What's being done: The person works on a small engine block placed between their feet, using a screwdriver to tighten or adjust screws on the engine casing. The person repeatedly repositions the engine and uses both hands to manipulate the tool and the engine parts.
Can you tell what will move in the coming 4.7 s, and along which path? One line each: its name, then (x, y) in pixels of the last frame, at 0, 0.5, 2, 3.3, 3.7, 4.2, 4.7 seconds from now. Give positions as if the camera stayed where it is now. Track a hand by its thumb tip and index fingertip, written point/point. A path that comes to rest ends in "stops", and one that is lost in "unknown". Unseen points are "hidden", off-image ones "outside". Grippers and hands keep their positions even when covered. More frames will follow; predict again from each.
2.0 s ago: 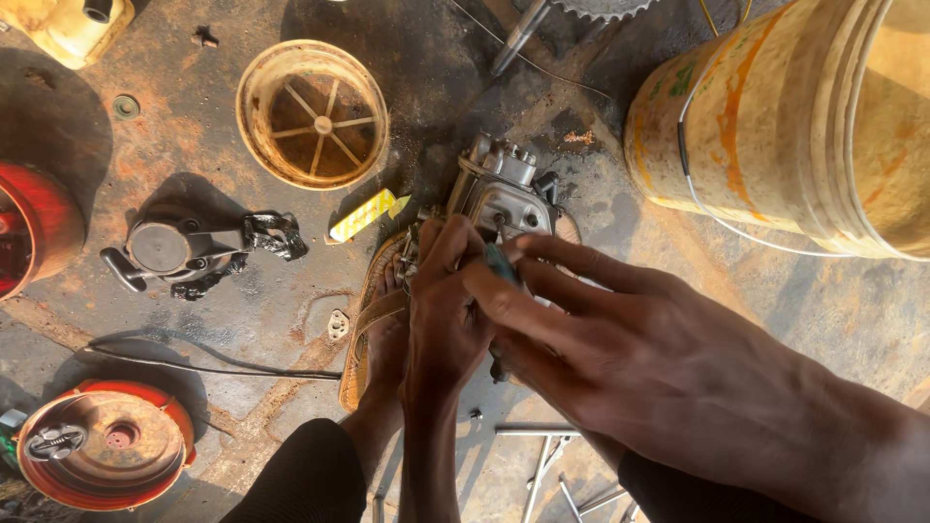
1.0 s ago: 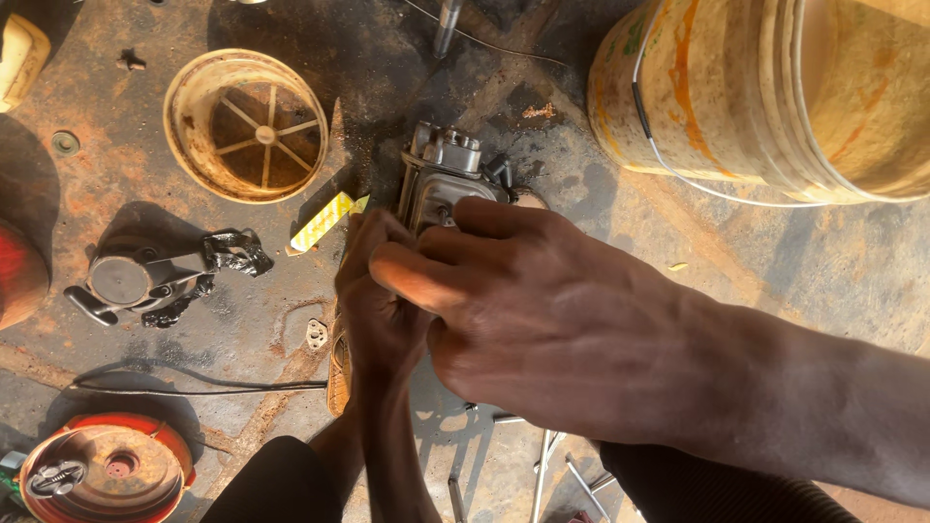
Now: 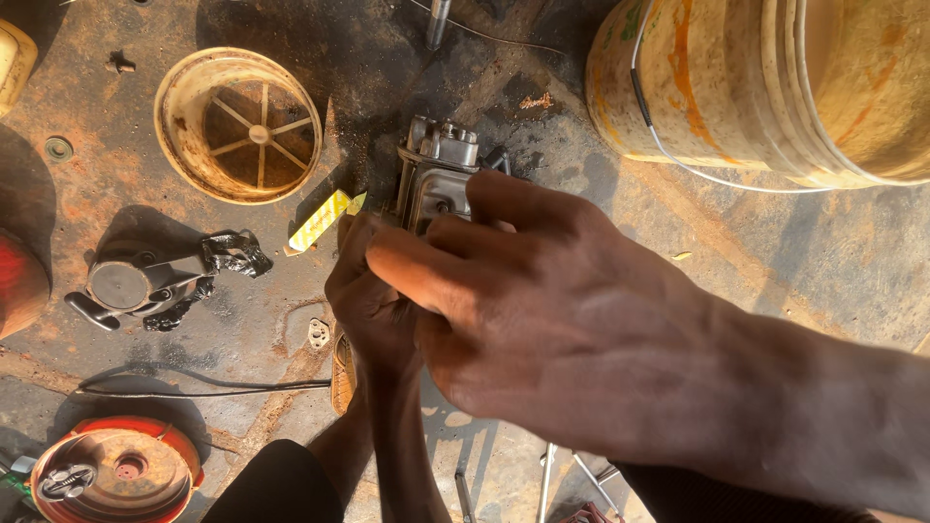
teal T-handle screwdriver: hidden hidden (451, 288) hidden (427, 250) (443, 276) (476, 262)
left hand: (448, 260)/(411, 282) (449, 257)/(430, 272) (462, 278)/(445, 272) (411, 242)/(396, 241) (407, 262)/(392, 246) (438, 279)/(439, 285) (434, 280)/(438, 278)
right hand: (484, 340)/(505, 326) (469, 368)/(414, 324) (488, 335)/(465, 313) (495, 301)/(481, 276) (501, 286)/(463, 264) (485, 270)/(440, 260) (493, 274)/(462, 257)

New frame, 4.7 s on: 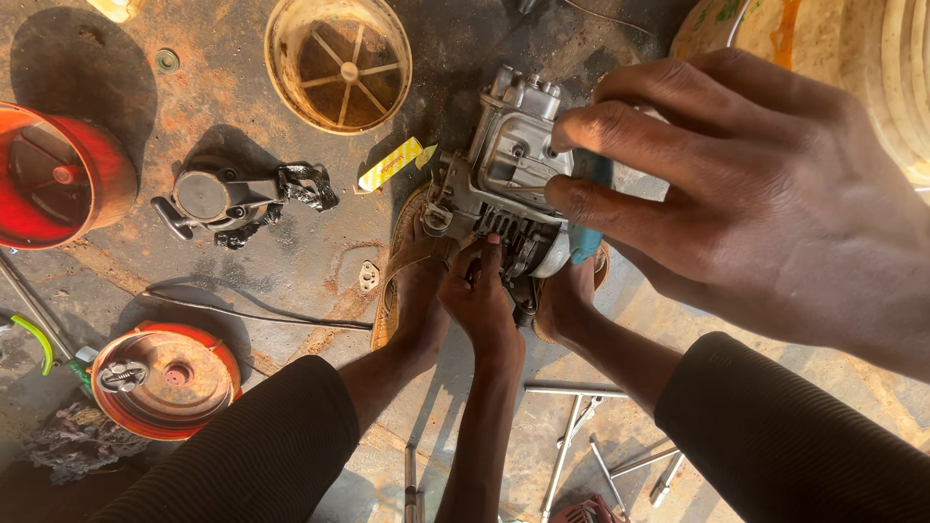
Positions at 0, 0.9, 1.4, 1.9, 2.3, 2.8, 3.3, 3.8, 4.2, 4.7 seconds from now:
teal T-handle screwdriver: (586, 200) (603, 212) (616, 215) (624, 210) (588, 175) (546, 158) (560, 178) (551, 190) (576, 203) (566, 206)
right hand: (599, 216)/(573, 192) (612, 218)/(585, 200) (633, 230)/(600, 207) (632, 227)/(628, 194) (596, 206)/(586, 161) (560, 186)/(550, 142) (603, 218)/(544, 196) (565, 239)/(522, 231) (619, 249)/(575, 226) (593, 246)/(549, 229)

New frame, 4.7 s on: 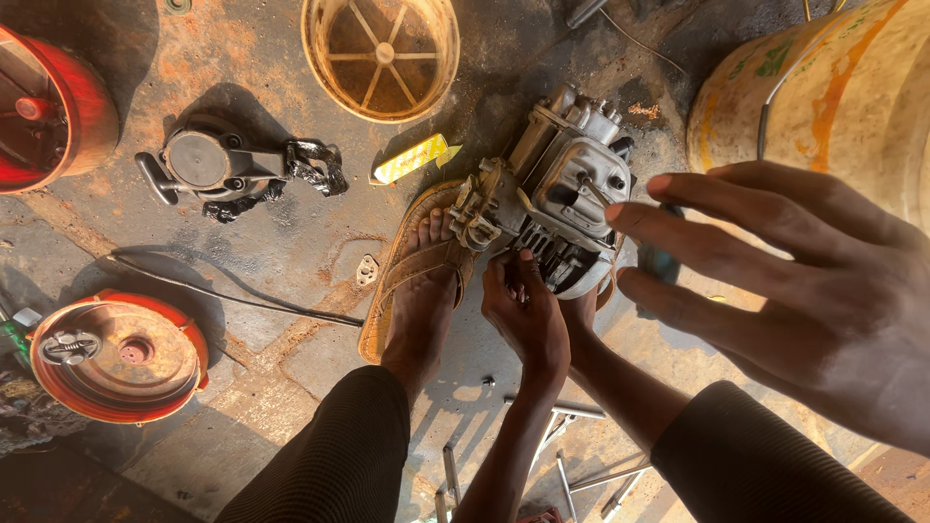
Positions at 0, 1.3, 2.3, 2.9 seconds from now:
teal T-handle screwdriver: (654, 256) (710, 232) (711, 238) (717, 256)
right hand: (673, 301)/(637, 278) (720, 316)/(708, 276) (738, 317)/(724, 279) (726, 298)/(689, 268)

